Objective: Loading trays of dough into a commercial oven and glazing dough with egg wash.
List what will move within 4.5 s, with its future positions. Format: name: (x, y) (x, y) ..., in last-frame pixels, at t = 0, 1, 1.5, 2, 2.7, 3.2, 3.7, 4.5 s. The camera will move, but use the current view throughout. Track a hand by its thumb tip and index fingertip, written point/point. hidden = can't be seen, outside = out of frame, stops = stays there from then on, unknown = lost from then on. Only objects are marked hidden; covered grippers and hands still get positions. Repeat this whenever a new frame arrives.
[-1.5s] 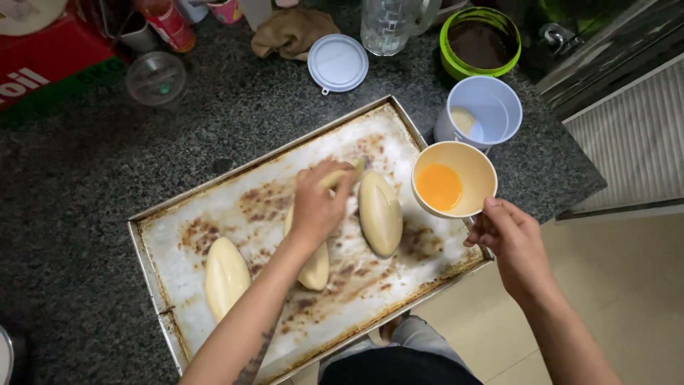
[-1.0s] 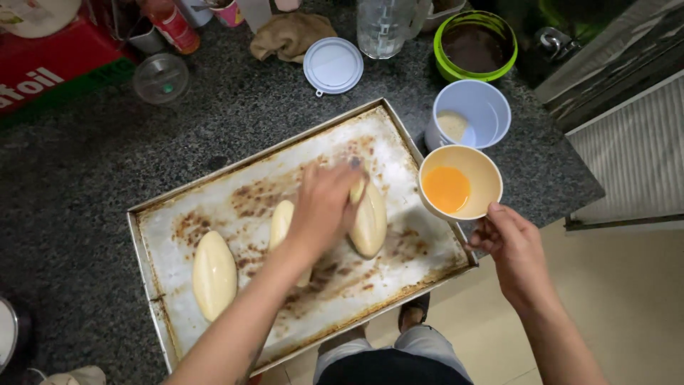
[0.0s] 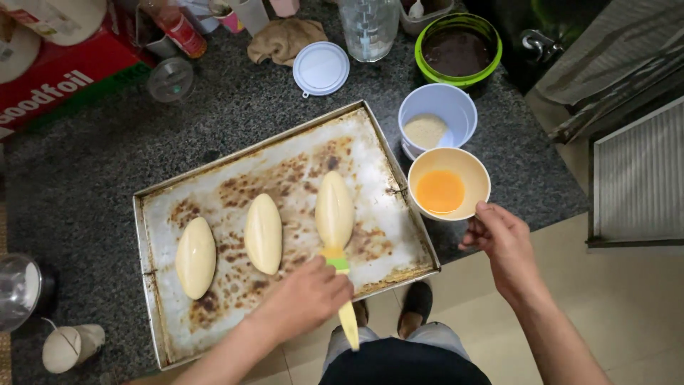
cream cup of egg wash: (449, 185) (493, 191) (504, 183) (495, 184) (539, 161) stops
yellow and green pastry brush: (343, 293) (341, 264) (467, 194) (521, 181) (510, 200) stops
steel bowl of sugar: (14, 292) (14, 292) (14, 292) (14, 292) (14, 292) (12, 292) (43, 270) (234, 216)
left hand: (335, 279)/(341, 277) (331, 269)/(342, 247) (477, 205)/(486, 183) (521, 191)/(539, 171) (299, 250)/(278, 217) (11, 335)/outside (28, 305)/(37, 298) (120, 230)/(112, 202)
right hand: (482, 206)/(468, 216) (526, 209)/(514, 225) (532, 202)/(525, 217) (517, 200)/(514, 215) (486, 121)/(487, 119) (262, 153)/(264, 152) (234, 171)/(237, 170) (225, 194)/(246, 173)

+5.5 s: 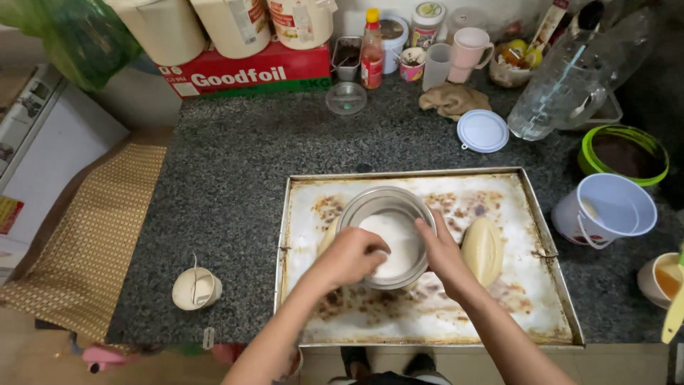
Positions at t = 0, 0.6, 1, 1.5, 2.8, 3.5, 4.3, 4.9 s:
steel bowl of sugar: (386, 236) (429, 228) (442, 233) (448, 236) (398, 243) (416, 235) (428, 235) (438, 234)
left hand: (379, 259)/(386, 254) (321, 258)/(327, 251) (327, 248)/(334, 244) (335, 213)/(343, 210) (399, 273)/(389, 257) (318, 251)/(324, 242) (316, 223)/(324, 218) (331, 211)/(338, 210)
right hand: (419, 217)/(420, 207) (466, 214)/(472, 204) (478, 222)/(479, 214) (490, 226)/(491, 218) (440, 234)/(440, 225) (453, 220)/(456, 212) (470, 228)/(469, 219) (480, 228)/(484, 220)

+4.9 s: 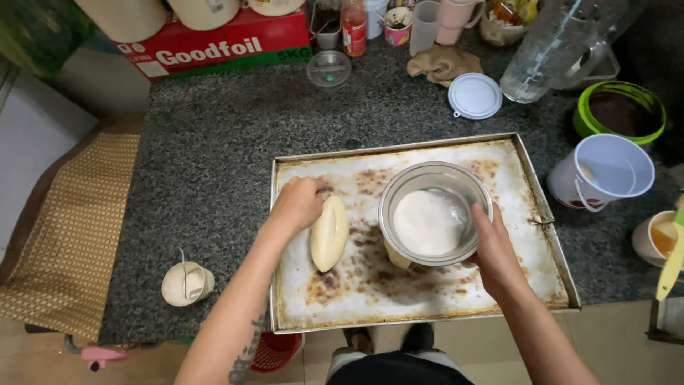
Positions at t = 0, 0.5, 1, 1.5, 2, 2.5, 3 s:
steel bowl of sugar: (435, 214) (417, 220) (385, 240) (414, 215) (433, 213) (429, 227) (476, 251)
left hand: (320, 195)/(327, 192) (351, 219)/(363, 208) (394, 269)/(395, 264) (317, 245)/(323, 237) (320, 222)/(331, 218) (365, 219)/(373, 209) (472, 279)/(470, 274)
right hand: (478, 203)/(480, 193) (459, 202)/(460, 194) (426, 220)/(422, 208) (455, 202)/(456, 191) (476, 205)/(475, 197) (477, 214)/(479, 206) (522, 227)/(507, 213)

